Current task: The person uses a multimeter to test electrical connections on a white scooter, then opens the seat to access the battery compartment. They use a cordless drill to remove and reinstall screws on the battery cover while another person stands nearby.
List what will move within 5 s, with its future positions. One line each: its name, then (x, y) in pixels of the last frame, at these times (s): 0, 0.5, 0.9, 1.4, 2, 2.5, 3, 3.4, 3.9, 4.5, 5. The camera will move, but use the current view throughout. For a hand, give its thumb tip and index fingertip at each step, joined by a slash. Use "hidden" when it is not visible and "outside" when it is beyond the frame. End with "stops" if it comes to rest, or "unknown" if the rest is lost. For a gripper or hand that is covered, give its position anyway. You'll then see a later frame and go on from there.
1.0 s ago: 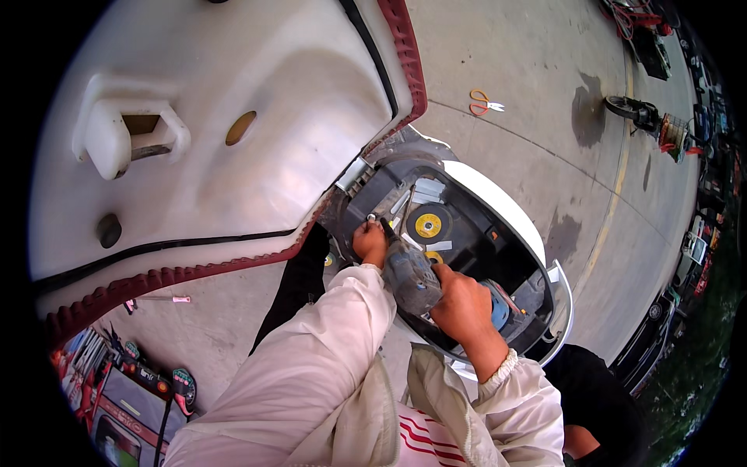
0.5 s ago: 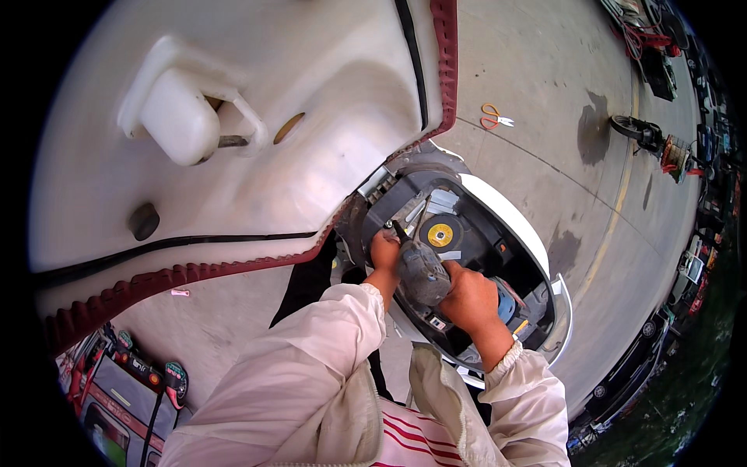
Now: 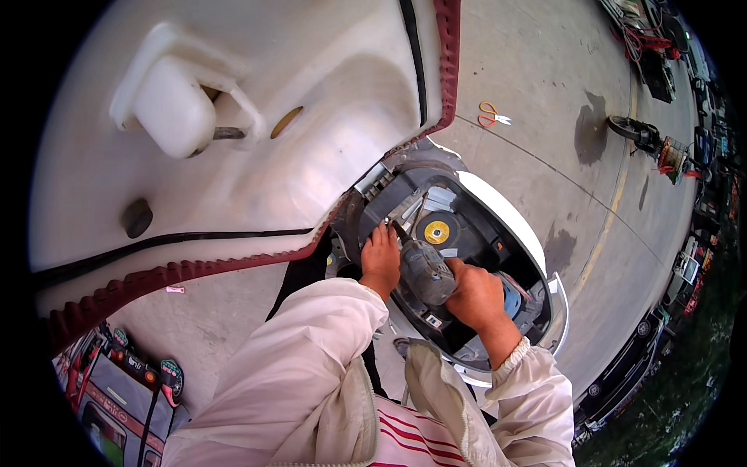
grey and blue cordless drill: (435, 276) (427, 275) (424, 272) (420, 269) (426, 282) (479, 290) (469, 313) (470, 316) (468, 319) (462, 317) (473, 312)
left hand: (392, 261)/(388, 225) (392, 267)/(383, 227) (393, 267)/(386, 229) (394, 282)/(394, 259) (385, 287)/(385, 266) (422, 207)/(414, 190) (408, 202)/(409, 190) (403, 208)/(407, 192) (403, 206)/(398, 194) (409, 196)/(402, 189) (407, 190)/(404, 192)
right hand: (449, 290)/(448, 267) (441, 286)/(442, 268) (441, 278)/(442, 264) (438, 271)/(437, 261) (448, 269)/(446, 262) (475, 309)/(486, 286) (472, 327)/(482, 301) (470, 333)/(481, 306) (466, 334)/(479, 308) (463, 335)/(475, 307) (469, 327)/(481, 304)

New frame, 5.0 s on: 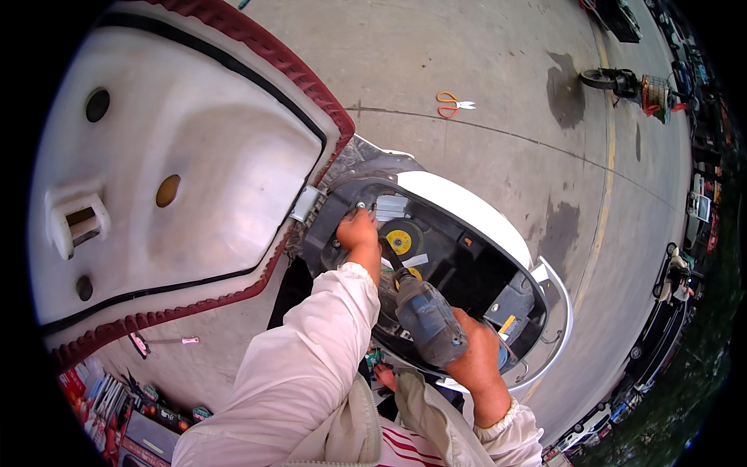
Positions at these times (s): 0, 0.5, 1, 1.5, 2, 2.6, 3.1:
grey and blue cordless drill: (435, 323) (424, 290) (410, 241) (411, 239) (399, 234) (397, 235) (394, 328)
left hand: (361, 205)/(361, 208) (362, 207)/(362, 207) (366, 210)/(367, 208) (366, 210)/(367, 207) (367, 216)/(368, 213) (272, 291)/(282, 288) (188, 308)/(197, 301)
right hand: (433, 341)/(444, 314) (435, 308)/(436, 282) (414, 264)/(418, 242) (412, 261)/(419, 240) (409, 253)/(414, 238) (407, 247)/(412, 235) (413, 344)/(413, 320)

